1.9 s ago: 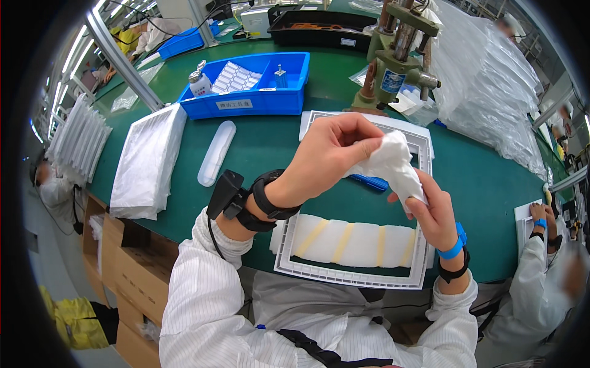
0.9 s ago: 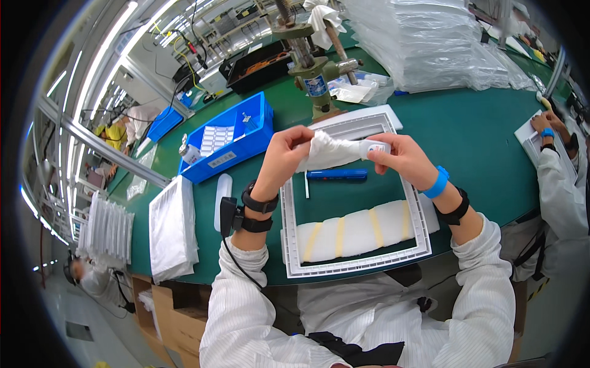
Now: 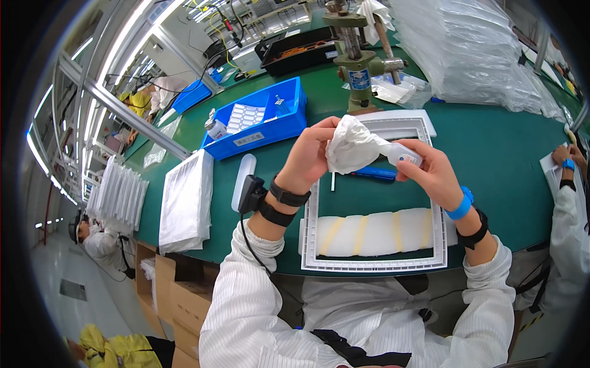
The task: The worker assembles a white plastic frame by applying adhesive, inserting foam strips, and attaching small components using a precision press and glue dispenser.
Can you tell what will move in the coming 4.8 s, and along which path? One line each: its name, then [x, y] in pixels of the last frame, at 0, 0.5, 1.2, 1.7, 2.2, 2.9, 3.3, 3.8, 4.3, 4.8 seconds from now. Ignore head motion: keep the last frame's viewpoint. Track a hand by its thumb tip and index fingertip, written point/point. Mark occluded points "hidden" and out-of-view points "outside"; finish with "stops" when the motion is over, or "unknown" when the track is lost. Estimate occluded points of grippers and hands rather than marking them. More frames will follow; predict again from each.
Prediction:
crumpled white tissue: [352, 145] [318, 115] [278, 152] [275, 165] stops
small glue bottle: [403, 155] [405, 149] [430, 169] [428, 290] [435, 291] [429, 300] [434, 289] [491, 261] [491, 257] [453, 269]
white plastic frame: [375, 194] [375, 194] [375, 194] [375, 194] [376, 211] [377, 214] [373, 210] [357, 210] [362, 201] [375, 188]
left hand: [339, 132]/[349, 124] [295, 104]/[309, 94] [281, 165]/[281, 160] [344, 270]/[332, 258] [347, 273]/[334, 262] [349, 277]/[334, 263] [317, 253]/[301, 229] [278, 204]/[280, 188] [305, 146]/[314, 135] [335, 153]/[338, 138]
right hand: [399, 165]/[394, 148] [409, 161]/[401, 140] [434, 183]/[426, 156] [426, 301]/[437, 279] [430, 300]/[443, 277] [418, 311]/[439, 283] [434, 300]/[442, 276] [498, 269]/[494, 246] [499, 265]/[494, 244] [456, 278]/[463, 254]

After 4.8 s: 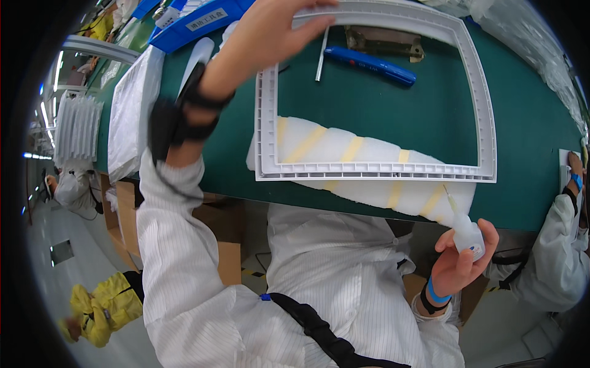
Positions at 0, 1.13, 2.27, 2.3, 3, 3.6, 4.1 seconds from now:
small glue bottle: [466, 235] [466, 235] [493, 208] [493, 208] [506, 229] [453, 239] [451, 250]
white plastic frame: [373, 94] [366, 104] [359, 101] [357, 102] [363, 106] [370, 105] [373, 121]
left hand: [330, 28]/[338, 9] [352, 183]/[368, 166] [246, 79]/[245, 70] [244, 78]/[242, 67] [320, 4]/outside [283, 9]/outside [281, 70]/[277, 44]
right hand: [471, 252]/[479, 218] [454, 243]/[476, 212] [497, 220]/[495, 194] [497, 221]/[496, 195] [507, 245]/[510, 215] [458, 259]/[469, 222] [454, 262]/[467, 232]

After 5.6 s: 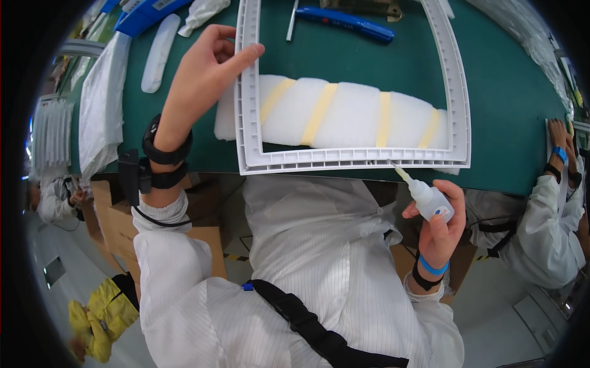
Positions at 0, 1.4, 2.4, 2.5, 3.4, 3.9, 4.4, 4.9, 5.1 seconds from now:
small glue bottle: [430, 201] [504, 158] [508, 175] [506, 180] [425, 186] [429, 194] [431, 194] [453, 186] [520, 167]
white plastic frame: [350, 66] [339, 61] [334, 52] [334, 52] [329, 69] [327, 72] [327, 73] [333, 60] [339, 58]
left hand: [258, 49]/[242, 33] outside outside outside [217, 20]/[232, 17] [215, 17]/[231, 15] [214, 19]/[231, 16] [212, 28]/[226, 18] [215, 21]/[235, 17]
right hand: [436, 216]/[438, 179] [508, 170]/[501, 146] [510, 190]/[506, 162] [510, 196]/[506, 166] [432, 202]/[443, 167] [433, 209]/[452, 167] [432, 214]/[449, 175] [453, 207]/[455, 170] [519, 191]/[514, 149]

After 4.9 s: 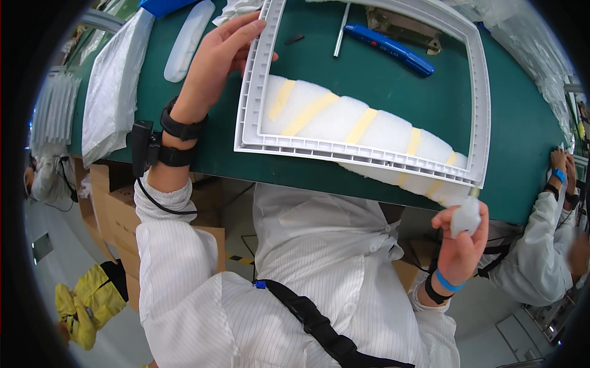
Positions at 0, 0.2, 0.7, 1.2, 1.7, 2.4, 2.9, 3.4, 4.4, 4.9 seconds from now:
small glue bottle: [466, 217] [521, 205] [509, 84] [501, 76] stops
white plastic frame: [369, 81] [375, 79] [368, 75] [371, 78] [372, 90] [376, 117] [372, 112] [441, 167] [536, 169] [528, 152]
foam pad with yellow tape: [362, 129] [362, 129] [362, 129] [362, 129] [362, 129] [362, 129] [362, 129] [362, 129] [392, 158] [382, 153]
left hand: [256, 25]/[267, 16] [259, 17]/[276, 17] [260, 32]/[267, 27] [253, 18]/[270, 23] [256, 37]/[269, 36] [240, 58]/[264, 40] [244, 60]/[269, 42] [219, 67]/[310, 19] [315, 128]/[336, 90] [309, 133]/[325, 106]
right hand: [462, 233]/[466, 200] [518, 223]/[517, 185] [507, 88]/[505, 79] [493, 82]/[498, 75] [489, 135]/[475, 121] [459, 283]/[480, 190] [459, 289]/[481, 185] [520, 274]/[516, 236] [537, 248]/[536, 235] [531, 230]/[528, 215]

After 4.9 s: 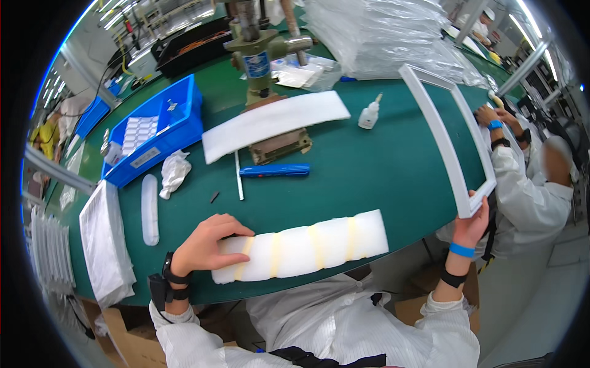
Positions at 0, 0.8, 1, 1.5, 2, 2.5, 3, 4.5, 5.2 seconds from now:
white plastic frame: [449, 138] [457, 107] [450, 97] [446, 96] [443, 94] [440, 92] [493, 170] [458, 235] [462, 232]
clear plastic bag: hidden outside outside outside outside hidden [409, 146] [438, 145] [432, 155]
left hand: [247, 259]/[249, 237] [107, 231]/[105, 230] [112, 254]/[109, 251] [144, 350]/[144, 348] outside unknown
right hand: [486, 199]/[475, 191] [474, 177]/[467, 167] [460, 165]/[452, 157] [412, 131]/[401, 126] [420, 133]/[407, 126] [459, 168]/[451, 158] [494, 244]/[494, 233] [483, 288]/[479, 280] [459, 295]/[465, 282]

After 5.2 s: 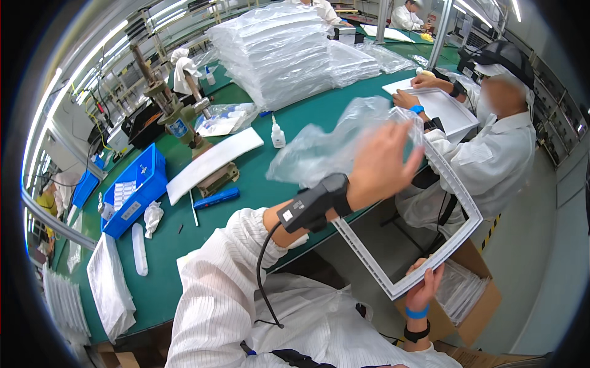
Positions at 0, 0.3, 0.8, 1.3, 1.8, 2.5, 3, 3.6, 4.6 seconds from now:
white plastic frame: [406, 204] [395, 216] [390, 211] [405, 177] [387, 159] [382, 145] [374, 140] [379, 128] [115, 295]
clear plastic bag: [336, 145] [305, 151] [366, 158] [385, 112] [363, 120] [375, 137] [370, 131] [380, 126] [108, 311]
left hand: [415, 154]/[412, 129] [415, 133]/[402, 135] [475, 237]/[480, 223] [339, 162]/[341, 159] [384, 205]/[382, 183] [429, 222]/[437, 201] [352, 158]/[341, 155] [303, 250]/[314, 247] [117, 321]/[120, 340]
right hand: [428, 268]/[432, 252] [427, 276]/[429, 261] [434, 266]/[435, 249] [451, 246]/[445, 232] [417, 213]/[417, 205] [406, 209]/[404, 200] [406, 185]/[403, 181] [415, 161]/[408, 159] [154, 256]/[157, 259]

